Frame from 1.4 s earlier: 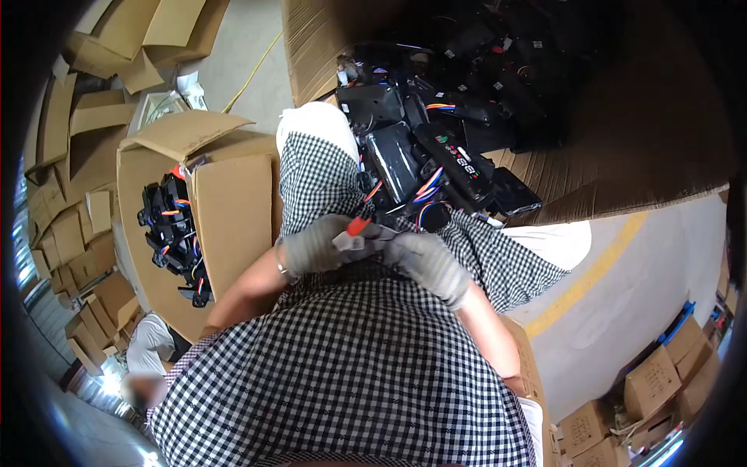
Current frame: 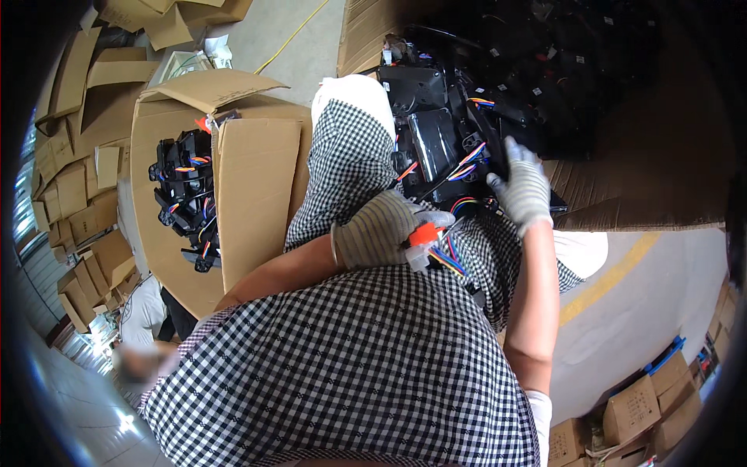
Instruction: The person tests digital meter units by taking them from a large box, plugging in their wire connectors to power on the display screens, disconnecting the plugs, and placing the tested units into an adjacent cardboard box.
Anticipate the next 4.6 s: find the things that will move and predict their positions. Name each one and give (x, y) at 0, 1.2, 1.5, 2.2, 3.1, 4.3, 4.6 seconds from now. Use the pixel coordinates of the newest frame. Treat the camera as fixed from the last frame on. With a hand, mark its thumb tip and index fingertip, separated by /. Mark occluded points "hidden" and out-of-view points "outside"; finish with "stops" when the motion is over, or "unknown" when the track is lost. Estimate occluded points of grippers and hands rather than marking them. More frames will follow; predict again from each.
bunch of black meters with red and white plugs: (434, 158) (433, 174) (430, 167) (441, 159) (417, 147) (429, 155) (436, 154)
multicolored test cable with white plug: (430, 251) (473, 102) (478, 124) (496, 222) (449, 198) (420, 227) (540, 159)
black digital meter: hidden hidden (505, 108) (544, 165) (494, 174) (502, 173) (490, 181)
left hand: (431, 252)/(446, 219) (342, 219)/(366, 221) (364, 225)/(393, 217) (450, 137)/(470, 136) (420, 201)/(430, 174) (395, 192)/(402, 187) (394, 169)/(394, 164)
right hand: (496, 175)/(515, 138) (479, 109)/(479, 107) (490, 132)/(488, 131) (491, 222)/(490, 212) (463, 204)/(450, 217) (428, 232)/(423, 240) (556, 178)/(545, 187)

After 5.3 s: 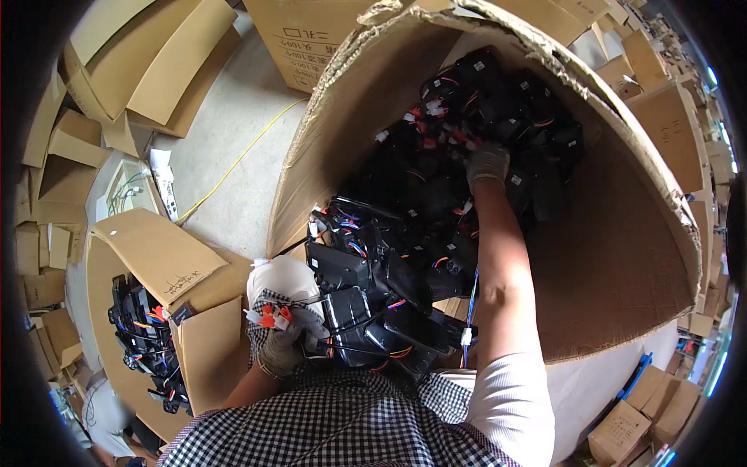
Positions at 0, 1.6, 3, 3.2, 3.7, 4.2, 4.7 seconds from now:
bunch of black meters with red and white plugs: (362, 327) (363, 371) (354, 364) (356, 357) (358, 346) (353, 346) (355, 357)
multicolored test cable with white plug: (476, 152) (423, 298) (361, 413) (353, 406) (344, 398) (368, 364) (385, 328)
black digital meter: (414, 327) (396, 368) hidden hidden hidden hidden hidden
black digital meter: hidden (452, 255) (422, 356) (424, 347) (421, 329) (411, 331) hidden
left hand: (286, 321)/(306, 294) (323, 388)/(320, 381) (336, 400)/(337, 393) (334, 399)/(322, 391) (312, 382)/(319, 383) (325, 394)/(320, 387) (311, 399)/(317, 376)
right hand: (469, 150)/(479, 142) (433, 300)/(437, 293) (371, 417)/(372, 413) (364, 412)/(358, 407) (355, 403)/(355, 399) (377, 375)/(375, 373) (395, 335)/(390, 336)

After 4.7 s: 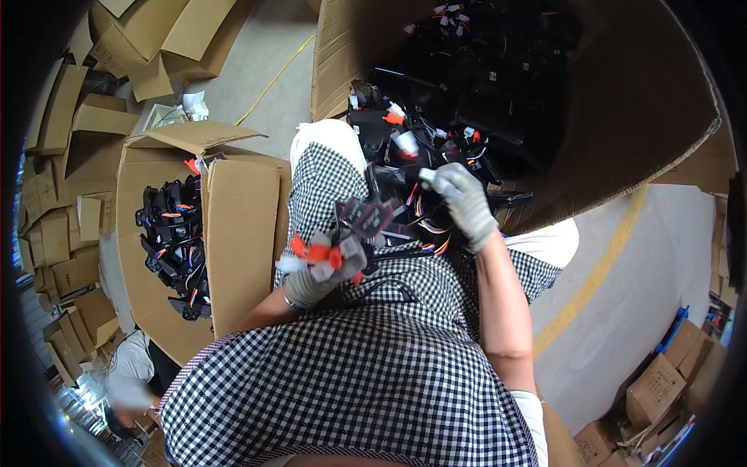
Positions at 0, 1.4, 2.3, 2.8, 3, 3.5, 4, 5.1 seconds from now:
bunch of black meters with red and white plugs: (397, 210) (404, 216) (400, 213) (391, 220) (393, 217) (404, 213) (405, 200) (398, 187)
multicolored test cable with white plug: (427, 176) (385, 260) (350, 252) (355, 247) (393, 248) (457, 163) (460, 198) (450, 202)
black digital meter: (409, 163) (417, 164) (402, 169) (391, 172) (389, 167) (413, 142) (419, 128) (408, 129)
black digital meter: hidden (463, 179) (463, 179) (463, 179) (463, 179) (461, 186) (516, 162) (471, 164)
left hand: (346, 264)/(355, 241) (356, 263)/(368, 254) (317, 265)/(328, 256) (304, 280)/(313, 268) (305, 274)/(318, 267) (321, 251)/(320, 245) (373, 200)/(380, 181) (380, 212)/(385, 200)
right hand: (439, 182)/(434, 188) (401, 257)/(395, 271) (356, 248)/(365, 258) (362, 249)/(373, 262) (417, 230)/(415, 245) (458, 166)/(459, 163) (467, 204)/(468, 196) (463, 204)/(451, 231)

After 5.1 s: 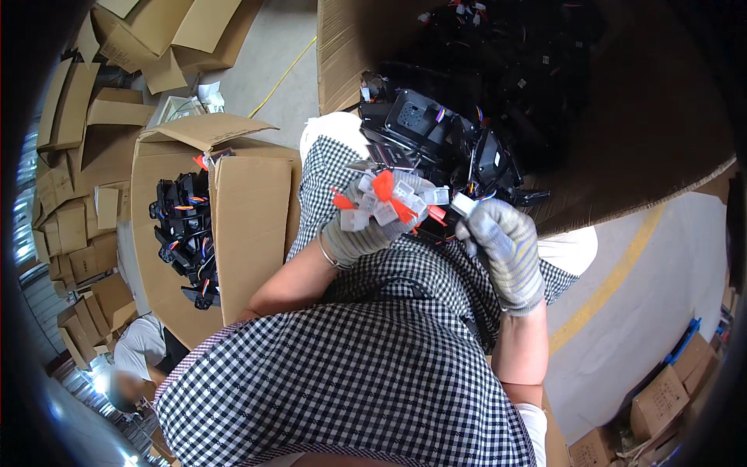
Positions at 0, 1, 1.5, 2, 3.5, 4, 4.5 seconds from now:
bunch of black meters with red and white plugs: (414, 181) (427, 201) (418, 189) (428, 189) (419, 177) (431, 180) (436, 164)
multicolored test cable with white plug: (463, 204) (428, 283) (436, 291) (406, 258) (423, 233) (412, 246) (438, 247)
black digital meter: (490, 161) (508, 158) (522, 166) (413, 122) (426, 108) (430, 111) (443, 97)
left hand: (395, 205)/(400, 194) (402, 255)/(414, 234) (387, 247)/(394, 234) (377, 228)/(379, 216) (381, 232)/(390, 219) (386, 226)/(389, 233) (395, 204)/(390, 188)
right hand: (476, 207)/(462, 234) (503, 172)/(525, 137) (557, 186)/(561, 165) (433, 281)/(419, 265) (432, 240)/(428, 234) (423, 250)/(411, 246) (447, 254)/(426, 250)

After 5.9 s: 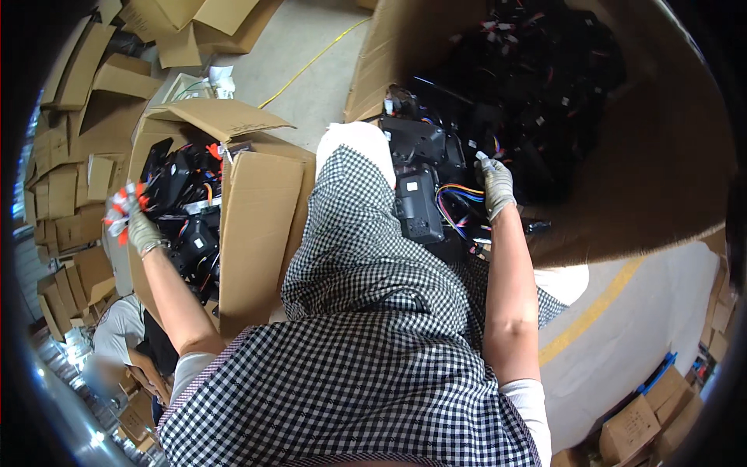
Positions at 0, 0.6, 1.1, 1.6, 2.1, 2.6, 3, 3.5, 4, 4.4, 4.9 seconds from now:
bunch of black meters with red and white plugs: (181, 198) (189, 218) stops
multicolored test cable with white plug: (482, 158) (565, 160) (430, 196) (396, 237) (398, 258) (398, 259) (511, 159) (517, 154) (515, 165) (477, 264) (491, 263)
black digital meter: hidden (503, 196) (468, 188) (435, 204) (440, 211) (443, 210) (450, 214) (455, 205) (452, 209) (447, 199) (437, 202)
black digital meter: hidden hidden hidden hidden hidden hidden hidden hidden (501, 183) (526, 156) (494, 201)
left hand: (137, 215)/(126, 198) (402, 225)/(407, 210) (358, 177)/(387, 167) (371, 238)/(378, 236) (377, 262)/(380, 250) (377, 263)/(385, 254) (387, 253)/(392, 238) (400, 228)/(409, 228) (409, 234)/(419, 220) (460, 252)/(482, 231) (434, 259)/(447, 235)
right hand: (480, 160)/(475, 163) (570, 170)/(550, 155) (443, 200)/(431, 200) (409, 238)/(403, 248) (407, 256)/(394, 268) (401, 258)/(406, 280) (504, 165)/(514, 161) (513, 155)/(519, 153) (511, 165)/(517, 162) (466, 271)/(466, 258) (502, 273)/(473, 271)

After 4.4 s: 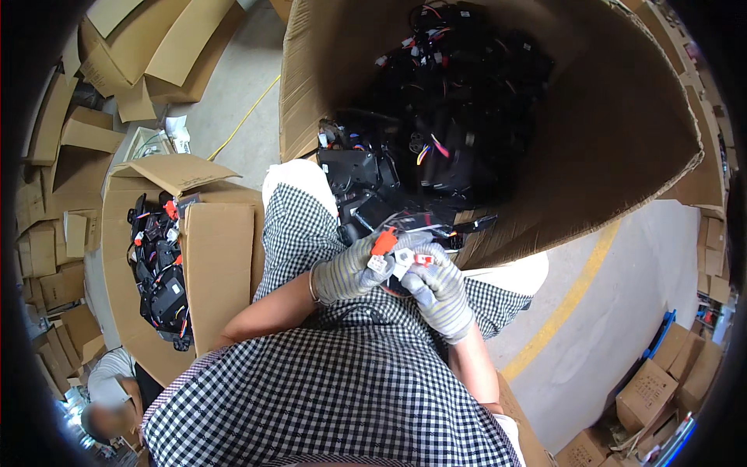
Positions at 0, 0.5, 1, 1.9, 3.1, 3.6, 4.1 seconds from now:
multicolored test cable with white plug: (414, 271) (429, 268) (400, 283) (423, 213) (489, 103) (420, 210) (424, 251)
black digital meter: (376, 218) (370, 222) (371, 224) (373, 227) (388, 244) (385, 244) (371, 237)
black digital meter: (444, 163) (423, 211) (417, 217) (411, 205) (394, 188) hidden hidden
black digital meter: hidden hidden hidden hidden (508, 103) (436, 173) (410, 188)
left hand: (393, 262)/(417, 240) (375, 273)/(387, 250) (373, 285)/(384, 271) (375, 316)/(371, 295) (335, 228)/(359, 230) (380, 209)/(390, 193) (326, 221)/(362, 227)
right hand: (405, 279)/(404, 267) (439, 275)/(415, 278) (404, 284)/(405, 281) (424, 210)/(432, 207) (484, 105)/(481, 99) (424, 224)/(421, 222) (423, 268)/(404, 266)

